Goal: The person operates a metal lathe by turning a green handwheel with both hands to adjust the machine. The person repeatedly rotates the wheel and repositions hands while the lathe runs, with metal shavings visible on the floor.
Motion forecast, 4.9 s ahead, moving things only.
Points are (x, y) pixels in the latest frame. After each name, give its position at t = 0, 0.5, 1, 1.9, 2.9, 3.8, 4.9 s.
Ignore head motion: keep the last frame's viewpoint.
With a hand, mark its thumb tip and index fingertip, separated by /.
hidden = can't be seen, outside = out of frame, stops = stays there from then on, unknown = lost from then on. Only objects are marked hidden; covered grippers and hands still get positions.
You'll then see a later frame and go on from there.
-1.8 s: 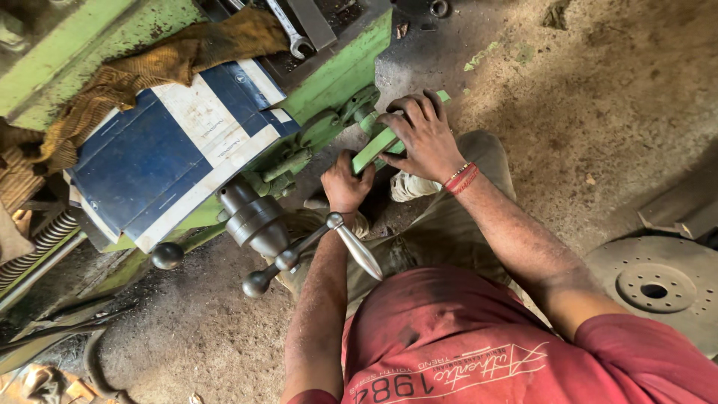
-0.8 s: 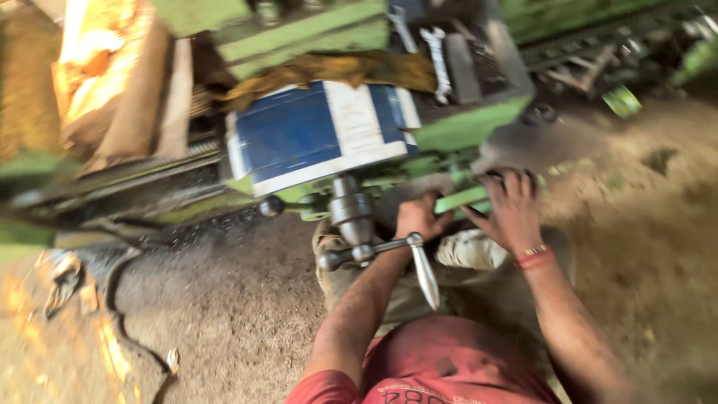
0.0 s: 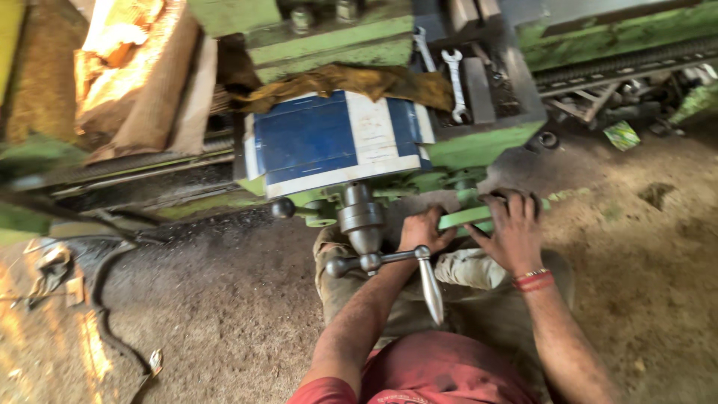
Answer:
green lathe handwheel: (490, 215) (484, 221) (483, 223) (481, 224) (476, 224) (473, 222) (482, 221)
left hand: (454, 229)/(443, 214) (446, 234)/(434, 222) (440, 235)/(427, 225) (435, 236)/(425, 223) (430, 233)/(419, 225) (429, 234)/(419, 226) (476, 234)/(458, 210)
right hand: (467, 227)/(486, 196) (463, 232)/(480, 200) (459, 235)/(473, 204) (454, 236)/(469, 205) (449, 236)/(461, 209) (461, 235)/(489, 196) (477, 241)/(484, 205)

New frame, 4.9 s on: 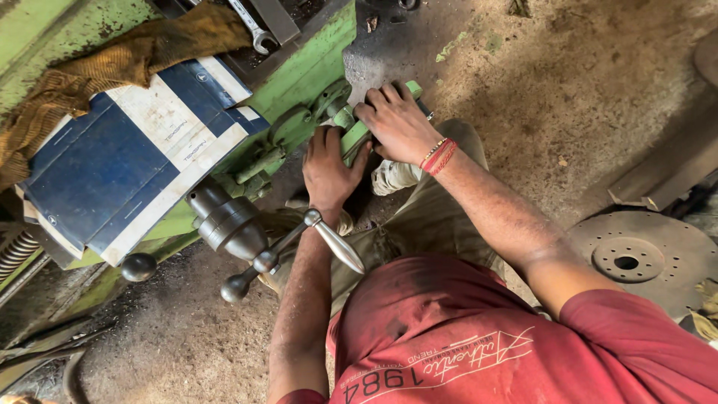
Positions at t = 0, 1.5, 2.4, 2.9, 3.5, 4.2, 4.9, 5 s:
right hand: (376, 148)/(361, 110) (381, 123)/(377, 96) (385, 127)/(378, 100) (382, 130)/(376, 97) (379, 129)/(375, 100) (381, 135)/(377, 98) (382, 134)/(376, 104) (382, 134)/(376, 105)

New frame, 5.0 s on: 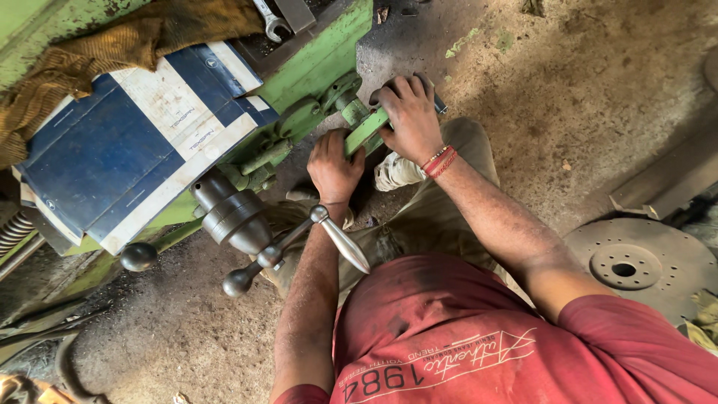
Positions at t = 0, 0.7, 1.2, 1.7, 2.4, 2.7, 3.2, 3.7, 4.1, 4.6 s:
right hand: (385, 130)/(380, 101) (383, 133)/(376, 105) (381, 133)/(375, 105) (379, 136)/(374, 106) (378, 139)/(372, 110) stops

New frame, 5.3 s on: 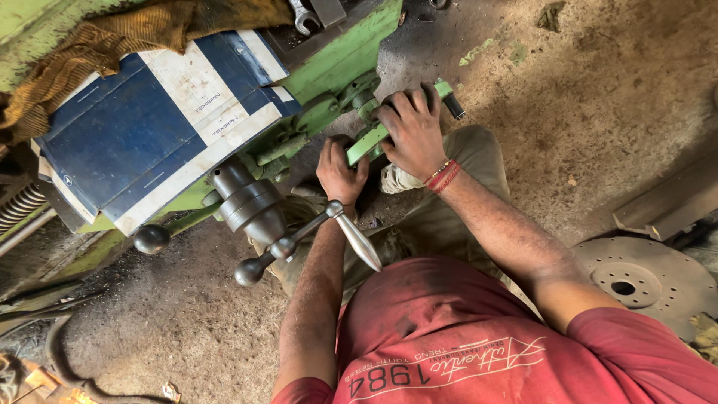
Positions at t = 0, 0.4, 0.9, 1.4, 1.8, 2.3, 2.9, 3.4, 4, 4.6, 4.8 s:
green lathe handwheel: (393, 125) (393, 124) (394, 124) (394, 126) (394, 126) (395, 127) (415, 119) (480, 109) (405, 137) (378, 145) (391, 129)
left hand: (362, 155)/(340, 139) (362, 155)/(344, 140) (361, 155)/(343, 140) (361, 156)/(343, 145) (360, 157)/(343, 146) (360, 159)/(341, 149) (380, 152)/(360, 141) (452, 138)/(437, 122) (368, 172)/(346, 151) (347, 179)/(326, 163) (362, 163)/(340, 148)
right hand: (383, 141)/(380, 116) (382, 142)/(379, 117) (382, 142)/(379, 119) (381, 142)/(376, 122) (382, 142)/(376, 123) (380, 142)/(375, 126) (400, 141)/(388, 110) (479, 126)/(456, 93) (414, 140)/(404, 104) (384, 145)/(383, 118) (401, 132)/(397, 100)

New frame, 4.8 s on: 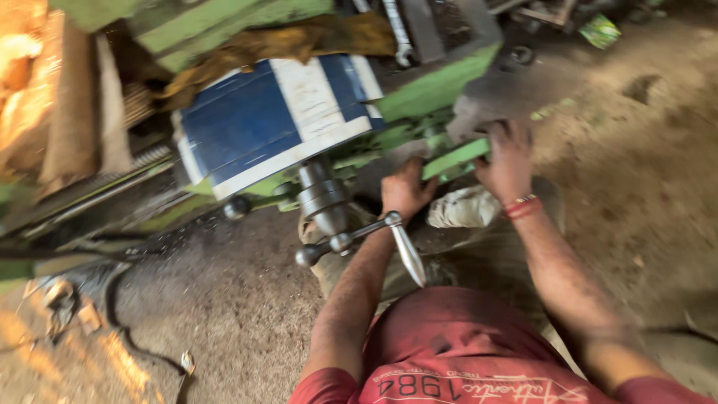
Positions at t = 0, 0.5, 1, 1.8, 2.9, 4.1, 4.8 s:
green lathe handwheel: (469, 154) (502, 147) (491, 149) stops
left hand: (437, 178)/(422, 161) (466, 169)/(453, 158) (457, 170)/(443, 159) (456, 171)/(443, 162) (452, 172)/(439, 162) (446, 173)/(436, 162) (445, 174)/(436, 165)
right hand: (477, 158)/(481, 131) (511, 151)/(519, 122) (498, 153)/(508, 124) (498, 157)/(508, 126) (496, 156)/(503, 127) (493, 157)/(497, 129) (490, 158)/(494, 130)

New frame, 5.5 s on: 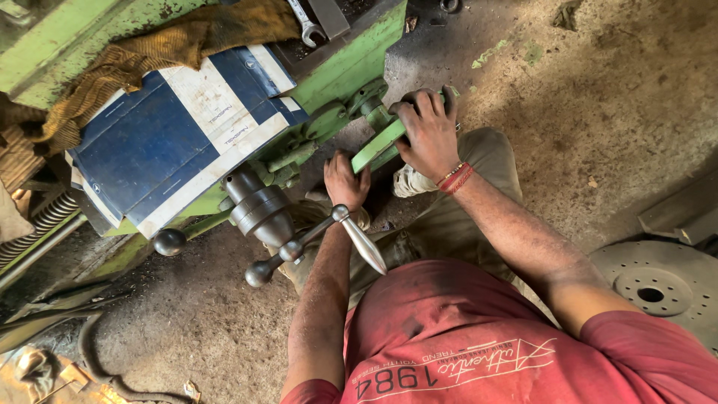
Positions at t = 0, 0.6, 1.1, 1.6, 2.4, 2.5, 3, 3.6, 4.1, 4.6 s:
green lathe handwheel: (398, 130) (394, 133) (390, 115) (372, 123) stops
left hand: (366, 165)/(350, 156) (368, 165)/(348, 154) (372, 147)/(356, 131) (363, 148)/(349, 136) (361, 148)/(348, 137) (359, 150)/(344, 139) (358, 155)/(344, 145) (327, 145)/(321, 152) (327, 145)/(319, 139) (326, 142)/(327, 132)
right hand: (400, 142)/(396, 111) (399, 145)/(399, 111) (412, 111)/(414, 97) unknown

